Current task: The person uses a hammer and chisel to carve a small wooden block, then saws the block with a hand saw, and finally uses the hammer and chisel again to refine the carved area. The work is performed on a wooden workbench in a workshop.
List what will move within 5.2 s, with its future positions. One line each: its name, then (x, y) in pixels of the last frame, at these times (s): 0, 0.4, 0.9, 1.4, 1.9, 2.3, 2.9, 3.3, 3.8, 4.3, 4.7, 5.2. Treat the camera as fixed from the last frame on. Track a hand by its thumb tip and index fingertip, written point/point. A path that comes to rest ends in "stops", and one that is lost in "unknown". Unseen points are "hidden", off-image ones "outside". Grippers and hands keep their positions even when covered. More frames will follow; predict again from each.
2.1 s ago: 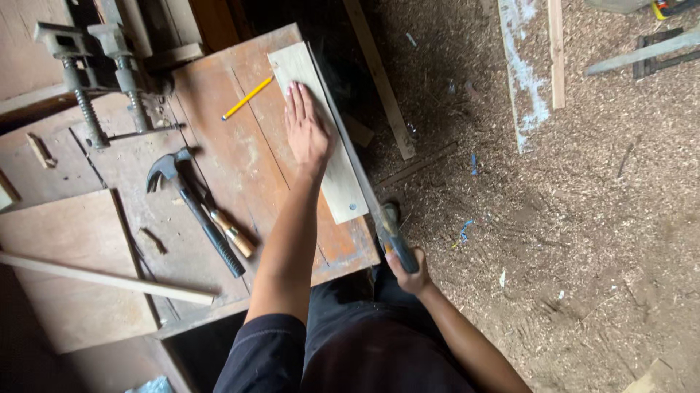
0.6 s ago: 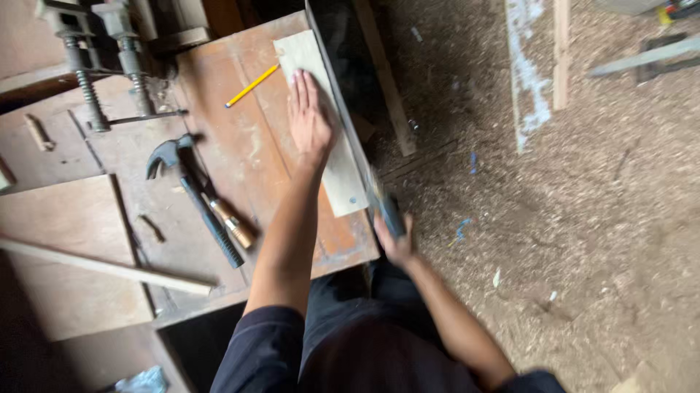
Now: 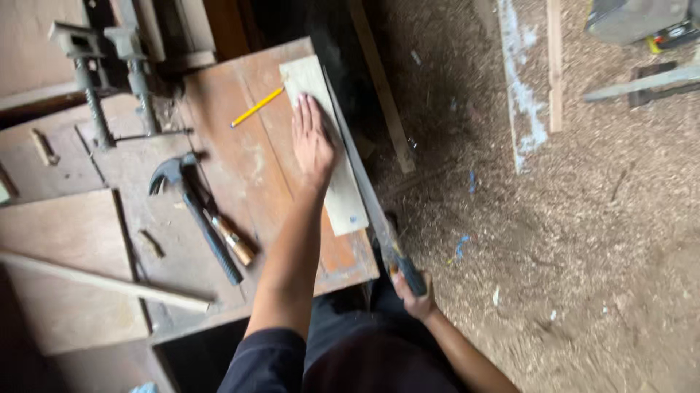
pale rectangular wooden block: (324, 145) (322, 138) (320, 141) (319, 143) (315, 145) (316, 142) (322, 137) (321, 137) (321, 139) (319, 129) (309, 118) (304, 112)
hand saw with dark handle: (372, 202) (357, 164) (385, 226) (428, 205) (405, 192) (381, 183) (364, 191) (344, 122) (344, 146) (345, 141) (358, 186) (366, 205)
left hand: (315, 120)/(303, 90) (319, 120)/(305, 89) (327, 119)/(300, 94) (340, 141)/(293, 113) (324, 144)/(291, 119) (325, 137)/(308, 110) (326, 131)/(310, 104) (328, 130)/(312, 99) (330, 140)/(312, 110) (326, 127)/(310, 100) (314, 108)/(297, 79) (308, 100)/(292, 75)
right hand: (391, 272)/(391, 269) (378, 240)/(379, 236) (418, 302)/(419, 311) (427, 272)/(424, 275) (411, 257)/(408, 256) (395, 254)/(392, 255) (379, 266)/(382, 273) (363, 202)/(371, 202) (369, 232)/(376, 241) (369, 225)/(373, 233) (383, 259)/(390, 267) (389, 271)/(392, 270)

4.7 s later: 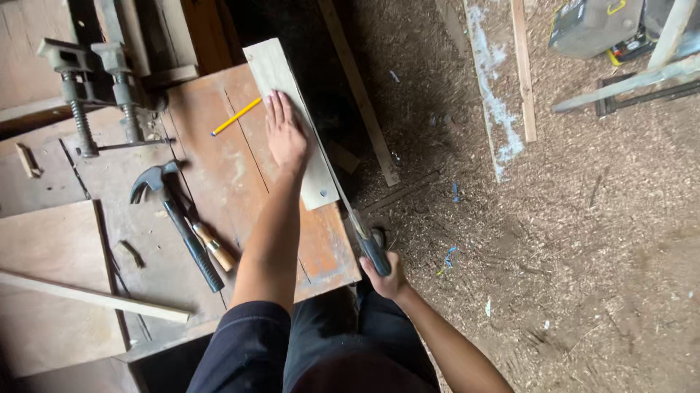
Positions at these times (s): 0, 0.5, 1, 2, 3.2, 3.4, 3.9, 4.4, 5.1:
pale rectangular wooden block: (292, 123) (287, 118) (286, 114) (289, 106) (289, 105) (288, 119) (291, 107) (287, 115) (273, 172)
hand saw with dark handle: (340, 188) (348, 206) (346, 206) (351, 202) (330, 155) (348, 211) (328, 144) (395, 221) (319, 149)
left hand: (296, 114)/(279, 88) (291, 107)/(275, 84) (288, 105)/(274, 79) (293, 112)/(279, 84) (289, 106)/(276, 74) (289, 107)/(275, 77) (292, 114)/(279, 85) (318, 128)/(276, 94) (287, 188)/(256, 159)
right hand: (365, 259)/(372, 267) (371, 269)/(374, 269) (367, 268)/(371, 273) (373, 271)/(375, 270) (351, 225)/(357, 221) (373, 274)/(380, 281) (349, 224)/(353, 232) (403, 293)/(404, 308) (334, 223)/(339, 231)

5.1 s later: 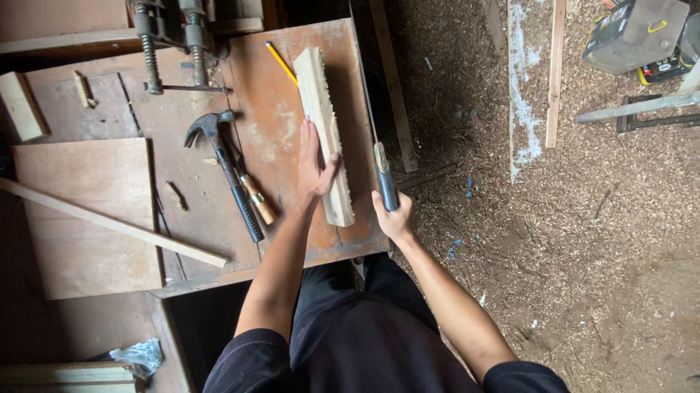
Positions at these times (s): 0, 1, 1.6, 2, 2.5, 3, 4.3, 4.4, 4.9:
pale rectangular wooden block: (325, 136) (335, 135) (311, 150) (353, 115) (349, 71) (345, 51) (342, 48) (346, 50) (340, 48)
hand saw with dark handle: (372, 120) (377, 95) (360, 76) (419, 68) (398, 80) (384, 84) (376, 117) (388, 131) (387, 131)
left hand: (337, 154)/(310, 122) (353, 160)/(307, 138) (328, 183)/(300, 146) (372, 135)/(339, 99) (359, 75)/(344, 49) (352, 58)/(340, 29) (351, 58)/(334, 29) (352, 55)/(336, 27) (350, 49)/(335, 21)
right hand: (376, 194)/(379, 202) (383, 138)/(388, 142) (381, 136)/(388, 145) (424, 141)/(424, 146) (411, 142)/(409, 149) (398, 151)/(396, 154) (390, 180)/(394, 190) (398, 193)/(401, 202) (407, 188)/(406, 185)

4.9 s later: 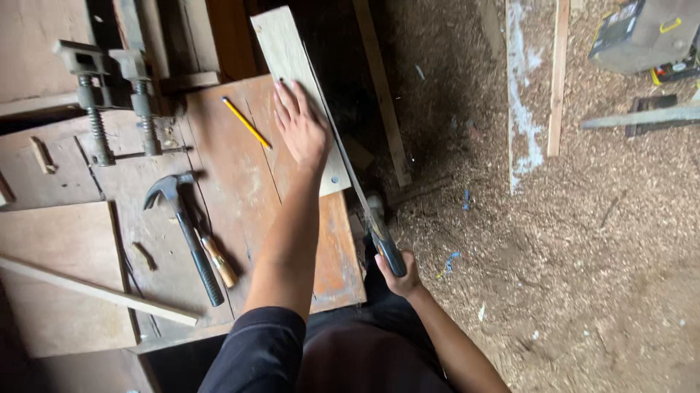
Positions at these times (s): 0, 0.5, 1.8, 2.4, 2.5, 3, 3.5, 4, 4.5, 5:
pale rectangular wooden block: (301, 102) (306, 99) (290, 102) (300, 135) (301, 142) (297, 129) (297, 129) (295, 123) (306, 109) (308, 100)
hand saw with dark handle: (355, 183) (363, 189) (337, 139) (346, 159) (346, 166) (344, 150) (343, 150) (347, 139) (361, 104) (357, 89)
left hand: (311, 102)/(293, 74) (311, 107)/(293, 79) (302, 117)/(280, 90) (312, 150)/(287, 137) (314, 150)/(288, 138) (318, 129)/(280, 129) (316, 132)/(282, 130) (311, 127)/(280, 125) (327, 105)/(290, 110) (330, 96)/(300, 95)
right hand: (376, 246)/(376, 240) (382, 257)/(384, 261) (372, 209)/(382, 219) (390, 225)/(400, 234) (391, 226)/(402, 235) (391, 211)/(403, 218) (393, 212)/(403, 219) (406, 188)/(419, 193) (426, 149)/(436, 154) (434, 122)/(446, 124)

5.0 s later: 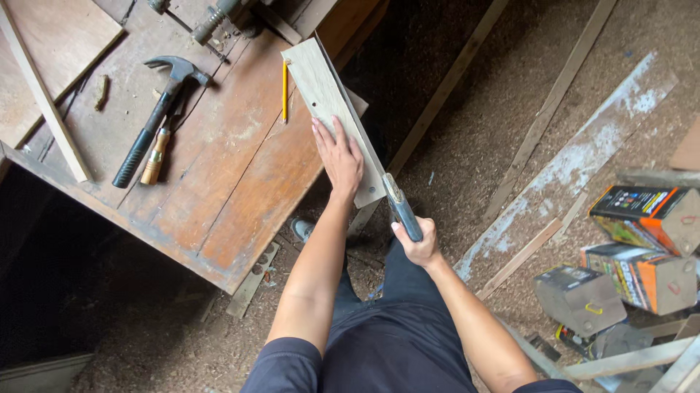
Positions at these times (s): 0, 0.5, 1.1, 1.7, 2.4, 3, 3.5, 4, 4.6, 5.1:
pale rectangular wooden block: (335, 122) (346, 117) (342, 105) (357, 115) (352, 108) (346, 101) (355, 109) (351, 105) (351, 107) (353, 100)
hand saw with dark handle: (372, 151) (400, 118) (406, 111) (411, 106) (411, 114) (406, 131) (417, 135) (413, 134) (422, 149) (424, 140)
left hand: (351, 135)/(333, 114) (359, 123)/(338, 109) (365, 115)/(333, 110) (393, 127)/(366, 108) (360, 104)/(332, 88) (352, 93)/(324, 78) (360, 98)/(334, 90) (344, 84)/(313, 71) stops
right hand: (397, 223)/(403, 232) (441, 187)/(450, 196) (451, 179)/(459, 189) (454, 174)/(463, 187) (456, 181)/(464, 190) (454, 188)/(463, 196) (468, 194)/(480, 201) (463, 194)/(475, 201) (466, 196)/(473, 201) (473, 196)/(481, 204)

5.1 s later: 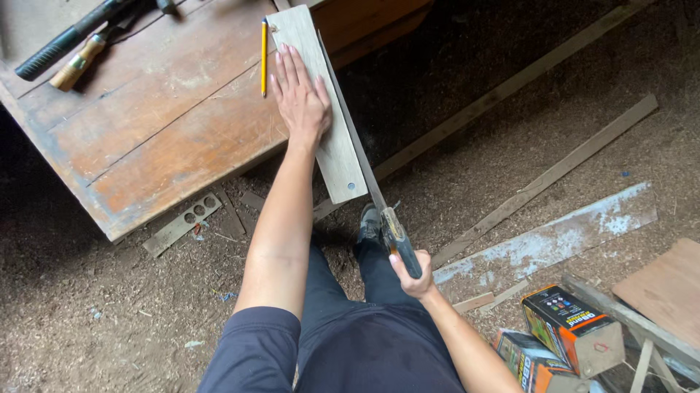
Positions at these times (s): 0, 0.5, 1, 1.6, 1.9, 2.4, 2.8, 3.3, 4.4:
hand saw with dark handle: (370, 178) (365, 175) (356, 152) (353, 146) (359, 159) (359, 156) (359, 149) (357, 149) (360, 164)
right hand: (390, 256)/(395, 266) (386, 247)/(393, 260) (377, 231)/(385, 244) (374, 229)/(381, 243) (381, 238)/(385, 249) (380, 241)/(387, 254) (379, 238)/(385, 251) (380, 241)/(388, 255) (385, 254)/(390, 262)

